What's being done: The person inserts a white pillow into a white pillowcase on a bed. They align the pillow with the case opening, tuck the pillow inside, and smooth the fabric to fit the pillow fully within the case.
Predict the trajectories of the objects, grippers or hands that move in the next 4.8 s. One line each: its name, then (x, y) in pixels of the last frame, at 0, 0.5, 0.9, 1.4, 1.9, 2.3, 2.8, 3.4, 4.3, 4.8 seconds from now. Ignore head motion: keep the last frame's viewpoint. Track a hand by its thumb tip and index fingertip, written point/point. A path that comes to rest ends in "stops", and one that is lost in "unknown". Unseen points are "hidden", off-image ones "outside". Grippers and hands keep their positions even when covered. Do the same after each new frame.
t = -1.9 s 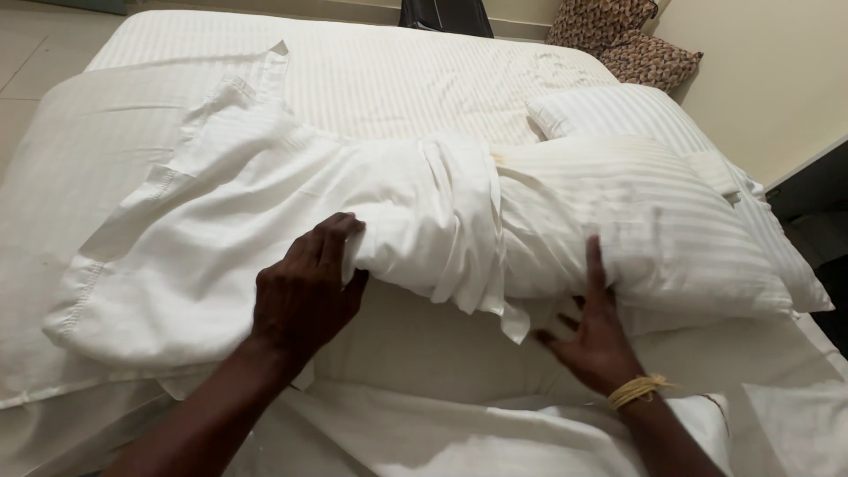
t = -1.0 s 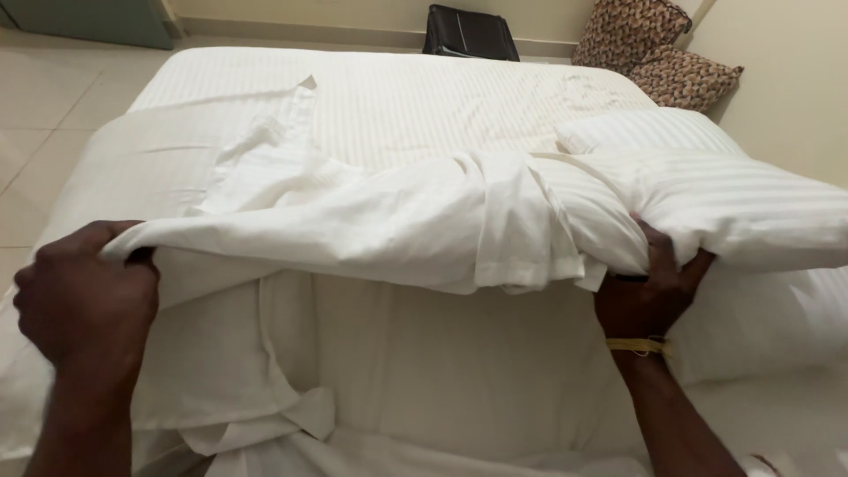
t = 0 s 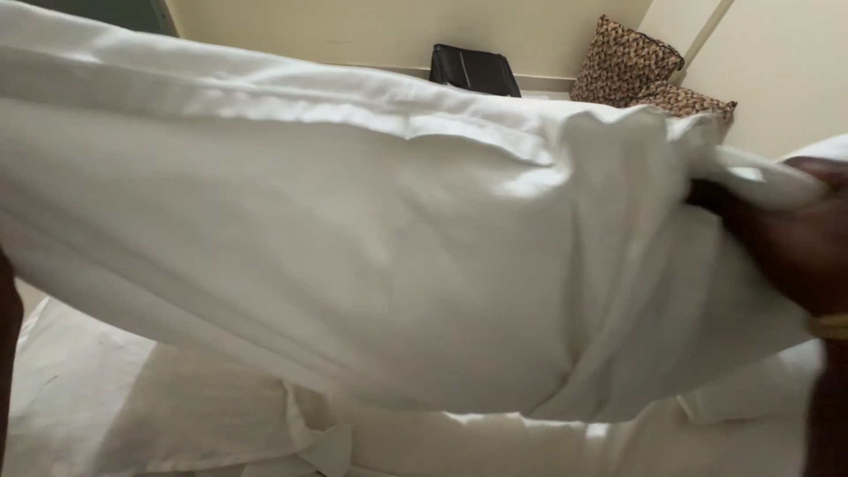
white striped pillow: (735, 278) (656, 295) (619, 261) (620, 277) (622, 278) (621, 273) (637, 274) (635, 277) (635, 277) (629, 281)
white pillowcase: (354, 262) (355, 268) (385, 285) (400, 301) (401, 305) (394, 300) (406, 292) (398, 300) (384, 309) (381, 306)
right hand: (662, 201)/(730, 194) (590, 203)/(647, 188) (552, 222)/(567, 193) (569, 397)/(565, 296) (565, 374)/(571, 294) (587, 350)/(580, 282) (596, 309)/(600, 273) (615, 327)/(604, 281) (603, 334)/(582, 283) (605, 335)/(583, 276)

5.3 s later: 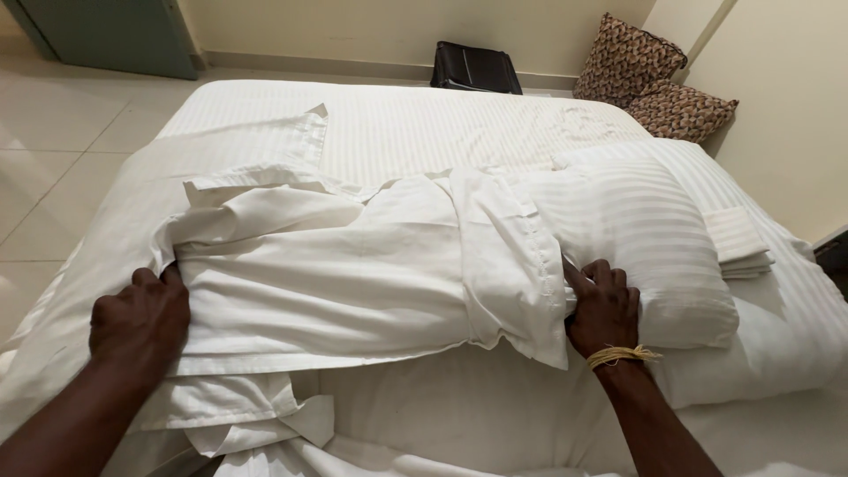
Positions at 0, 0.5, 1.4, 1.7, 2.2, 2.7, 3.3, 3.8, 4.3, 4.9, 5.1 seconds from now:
white striped pillow: (607, 249) (619, 252) (619, 252) (619, 252) (619, 239) (611, 236) (622, 237) (622, 233) (608, 235) (621, 242) (623, 242)
white pillowcase: (371, 274) (368, 277) (377, 277) (375, 278) (361, 289) (355, 274) (359, 271) hidden hidden (345, 272) (342, 270)
left hand: (165, 303)/(160, 286) (186, 306)/(173, 293) (185, 298)/(152, 293) (161, 300)/(138, 293) (241, 217)/(237, 197) (264, 173)/(235, 164) (215, 143)/(186, 146) unknown
right hand: (587, 306)/(559, 254) (577, 303)/(558, 259) (597, 283)/(583, 255) (605, 285)/(593, 263) (578, 262)/(589, 237) (578, 255)/(619, 232) (598, 256)/(617, 241) (597, 257)/(610, 241) (582, 256)/(616, 230) (619, 289)/(648, 276) (632, 284)/(651, 272)

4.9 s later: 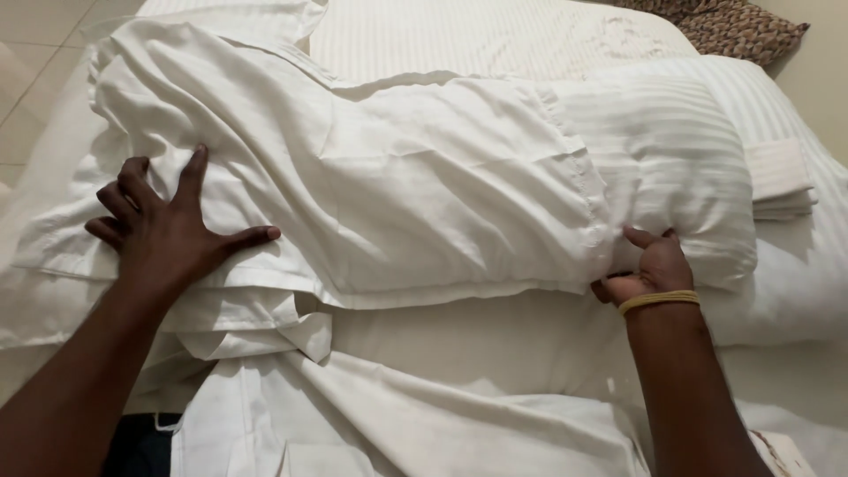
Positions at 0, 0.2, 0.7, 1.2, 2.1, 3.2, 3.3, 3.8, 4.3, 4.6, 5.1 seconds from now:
white striped pillow: (636, 179) (637, 180) (648, 177) (649, 178) (650, 180) (650, 177) (652, 173) (650, 175) (654, 175) (640, 181) (635, 188)
white pillowcase: (331, 186) (329, 184) (333, 177) (328, 177) (330, 180) (328, 179) (327, 176) (310, 173) (313, 178) (313, 178) (323, 183)
left hand: (274, 239)/(201, 149) (267, 241)/(183, 149) (185, 207)/(152, 159) (175, 214)/(96, 196) (146, 207)/(31, 192) (97, 180)/(64, 195) (94, 179)/(65, 194) (9, 168)/outside (185, 148)/(106, 101) (415, 214)/(377, 159) (423, 250)/(382, 175)
right hand: (624, 230)/(658, 220) (639, 227)/(662, 217) (655, 217)/(665, 207) (656, 213)/(662, 206) (657, 217)/(663, 208) (662, 215)/(669, 210) (666, 217)/(676, 208) (674, 219)/(688, 207) (705, 216)/(716, 208) (658, 222)/(692, 235) (598, 210)/(574, 209)

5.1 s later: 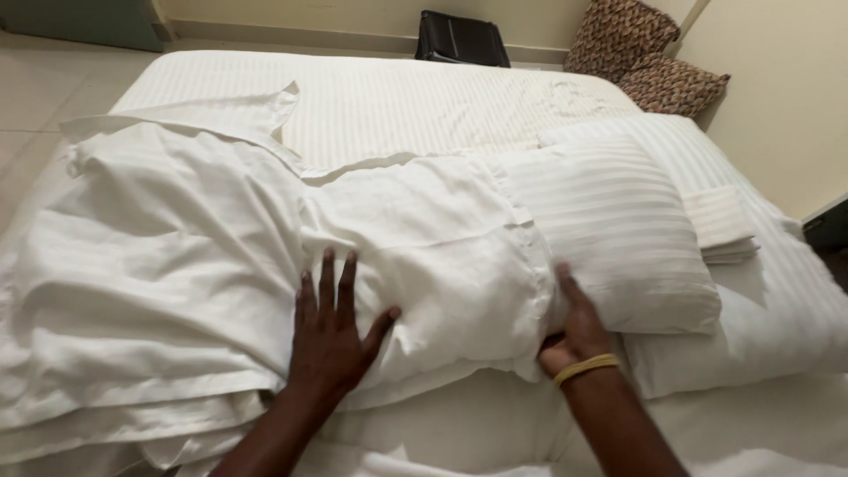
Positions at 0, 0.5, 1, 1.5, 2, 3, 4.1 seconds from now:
white striped pillow: (590, 241) (594, 239) (580, 232) (582, 235) (584, 234) (576, 216) (570, 205)
white pillowcase: (292, 272) (293, 268) (285, 261) (280, 263) (282, 263) (268, 254) (271, 249)
left hand: (397, 322)/(350, 253) (337, 364)/(372, 281) (279, 328)/(301, 245) (268, 333)/(275, 250) (263, 332)/(258, 253) (277, 317)/(264, 241) (264, 309)/(261, 221)
right hand: (560, 266)/(539, 264) (561, 257)/(551, 266) (566, 249)/(577, 265) (573, 250)/(580, 262) (584, 248)/(588, 256) (592, 291)/(694, 229) (597, 230)/(612, 198)

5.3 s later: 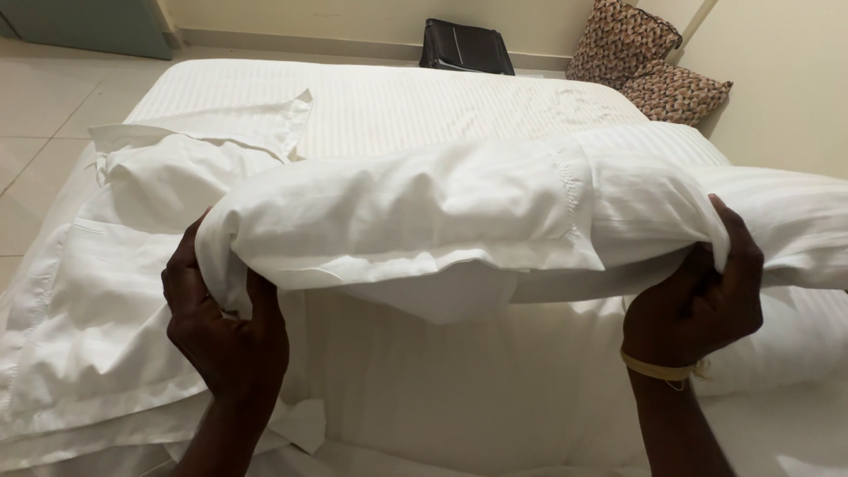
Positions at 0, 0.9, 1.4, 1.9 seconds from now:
white striped pillow: (629, 219) (701, 234) (720, 230) (636, 234)
white pillowcase: (311, 238) (330, 247) (332, 251) (342, 254)
left hand: (254, 254)/(218, 226) (220, 244)/(209, 222) (214, 246)/(209, 231) (286, 245)/(244, 203)
right hand: (711, 247)/(715, 211) (773, 238)/(781, 201) (758, 231)/(766, 198) (691, 219)/(721, 185)

